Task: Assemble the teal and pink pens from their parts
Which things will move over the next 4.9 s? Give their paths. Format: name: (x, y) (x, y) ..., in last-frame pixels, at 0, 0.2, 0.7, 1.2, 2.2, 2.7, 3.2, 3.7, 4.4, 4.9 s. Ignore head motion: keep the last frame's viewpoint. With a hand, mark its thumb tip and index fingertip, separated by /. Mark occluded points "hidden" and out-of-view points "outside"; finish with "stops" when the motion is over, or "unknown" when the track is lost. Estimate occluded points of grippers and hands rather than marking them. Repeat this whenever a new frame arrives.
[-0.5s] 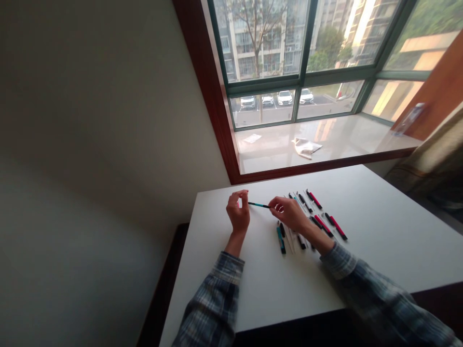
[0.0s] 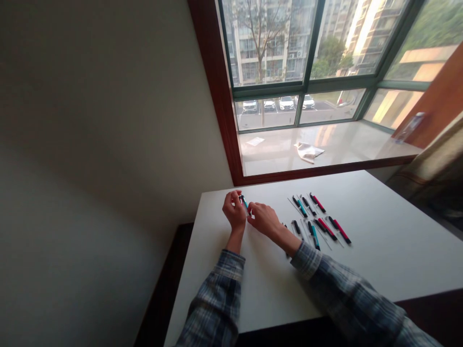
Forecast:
black pen grip section: (295, 200) (295, 200) (295, 200) (295, 199) (274, 202) stops
left hand: (234, 192)/(241, 193) (237, 192)/(244, 194) (243, 193)/(250, 195) (243, 193)/(250, 195) (276, 207)/(275, 203) stops
right hand: (250, 216)/(249, 213) (257, 215)/(254, 212) (303, 199)/(294, 195) (292, 199)/(292, 196) (292, 194)/(290, 189) (284, 199)/(283, 193) (281, 201)/(280, 195) (281, 199)/(283, 205) (282, 205)/(283, 205) (280, 199)/(284, 212)

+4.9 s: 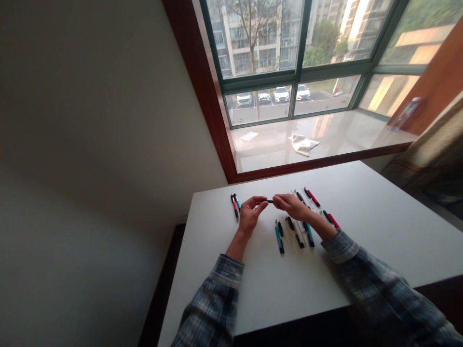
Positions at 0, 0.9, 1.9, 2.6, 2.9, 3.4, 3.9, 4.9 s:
teal pen barrel: (298, 208) (298, 208) (270, 200) (266, 202) (268, 202) (270, 204) (270, 204) (266, 200)
black pen grip section: (269, 200) (254, 197) hidden hidden hidden hidden hidden hidden
left hand: (269, 203)/(267, 199) (261, 200)/(258, 195) (271, 205)/(269, 198) (267, 203)/(264, 198) (270, 205)/(269, 201) (271, 206)/(271, 202) (271, 206)/(271, 201) (269, 203)/(267, 198)
right hand: (272, 198)/(277, 210) (292, 199)/(292, 196) (291, 200)/(291, 198) (281, 193)/(280, 192) (280, 194)/(276, 192) (278, 196)/(275, 196) (280, 196)/(275, 195) (286, 204)/(288, 205)

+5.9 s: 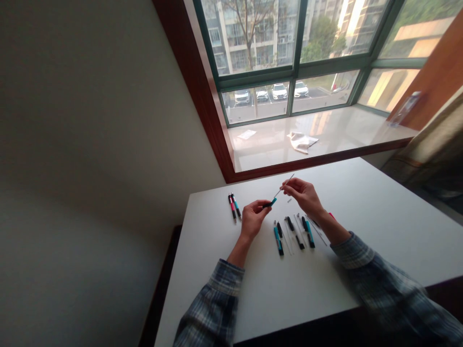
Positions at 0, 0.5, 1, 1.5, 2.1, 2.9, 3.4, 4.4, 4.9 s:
teal pen barrel: (271, 203) (269, 200) (267, 201) (271, 204) (272, 205) (273, 205) (260, 199) (264, 200) (266, 201)
black pen grip section: hidden hidden hidden hidden hidden (280, 190) (289, 183) (280, 189) (277, 197)
thin ink refill: (285, 185) (274, 187) (268, 185) (278, 192) (281, 193) (282, 196) (272, 190) (272, 195) hidden
left hand: (273, 207)/(272, 202) (272, 205)/(268, 199) (269, 204)/(266, 198) (273, 208)/(271, 203) (275, 209)/(272, 204) (275, 209)/(273, 202) (261, 201)/(261, 197) (261, 203)/(264, 199) (265, 203)/(267, 201)
right hand: (284, 186)/(284, 186) (281, 194)/(278, 191) (289, 199)/(288, 201) (292, 181)/(294, 180) (287, 187)/(289, 182) (287, 187)/(284, 187) (291, 182)/(285, 180) (285, 190)/(282, 186) (281, 194)/(283, 201)

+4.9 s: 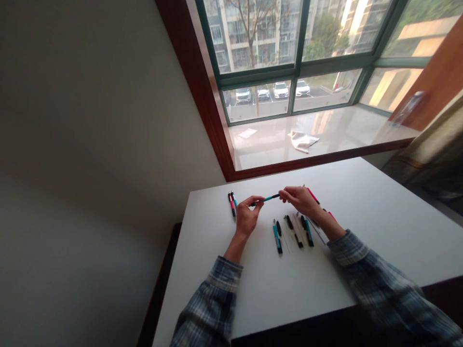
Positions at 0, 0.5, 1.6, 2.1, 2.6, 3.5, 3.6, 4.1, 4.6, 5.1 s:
teal pen barrel: (265, 200) (266, 200) (269, 202) (271, 202) (266, 201) (260, 196) (253, 197) (235, 205) hidden hidden
black pen grip section: (276, 196) (276, 196) (279, 198) (279, 199) (275, 198) (268, 203) (260, 203) (242, 210) hidden hidden
left hand: (263, 202)/(266, 199) (264, 202)/(266, 200) (268, 204)/(269, 201) (269, 205)/(270, 201) (265, 202)/(266, 199) (229, 194)/(230, 189) (223, 194)/(224, 190) (223, 197)/(225, 192) (235, 199)/(237, 194) (237, 199)/(239, 193)
right hand: (279, 193)/(281, 200) (279, 196)/(280, 196) (279, 194)/(285, 202) (279, 193)/(285, 202) (278, 196)/(282, 202) (270, 207)/(265, 202) (261, 206)/(257, 201) (244, 212)/(243, 209) (304, 192)/(294, 183) (302, 197)/(293, 188)

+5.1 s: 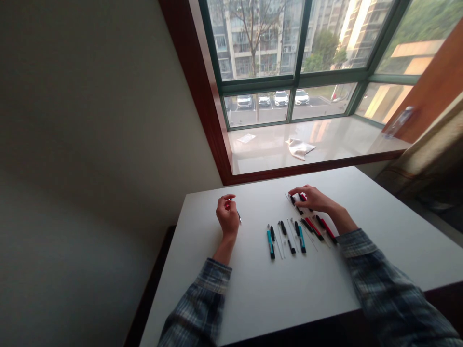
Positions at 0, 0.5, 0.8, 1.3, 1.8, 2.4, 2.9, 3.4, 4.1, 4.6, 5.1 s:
black pen grip section: (293, 200) (293, 198) (295, 191) (267, 207) (264, 207) (265, 208) (265, 208) (264, 210) (263, 211) (266, 210) (260, 203)
left hand: (233, 203)/(235, 197) (234, 203)/(237, 198) (238, 202)/(240, 198) (268, 209)/(269, 207) (266, 210)/(267, 206) (266, 210)/(267, 206) (267, 210)/(268, 206) (268, 211)/(270, 209) (269, 212)/(270, 208) (268, 211)/(266, 204) (260, 203)/(260, 199)
right hand: (297, 203)/(289, 194) (292, 203)/(289, 196) (299, 189)/(300, 185) (280, 195)/(280, 192) (283, 194)/(283, 195) (273, 207)/(270, 204) (272, 207)/(270, 204) (271, 207)/(273, 211) (269, 212)/(270, 213) (270, 211)/(273, 217) (287, 195)/(283, 189)

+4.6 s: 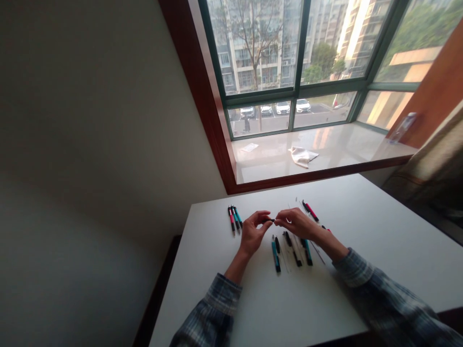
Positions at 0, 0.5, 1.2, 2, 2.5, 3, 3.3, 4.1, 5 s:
grey and black pen barrel: (304, 221) (304, 221) (296, 213) (270, 218) (267, 214) (268, 216) stops
thin ink refill: (291, 217) (291, 217) (291, 217) (291, 217) (291, 217) hidden hidden (283, 201) (289, 197)
left hand: (273, 222)/(270, 214) (264, 213)/(264, 209) (272, 219)/(269, 212) (272, 220)/(270, 214) (268, 218)/(267, 212) (269, 219)/(271, 214) stops
right hand: (274, 222)/(277, 227) (291, 204)/(287, 199) (289, 203)/(288, 199) (302, 216)/(301, 212) (284, 204)/(285, 203) (280, 210)/(279, 207) (277, 212)/(276, 211) (288, 205)/(287, 206) (285, 202)/(286, 200)

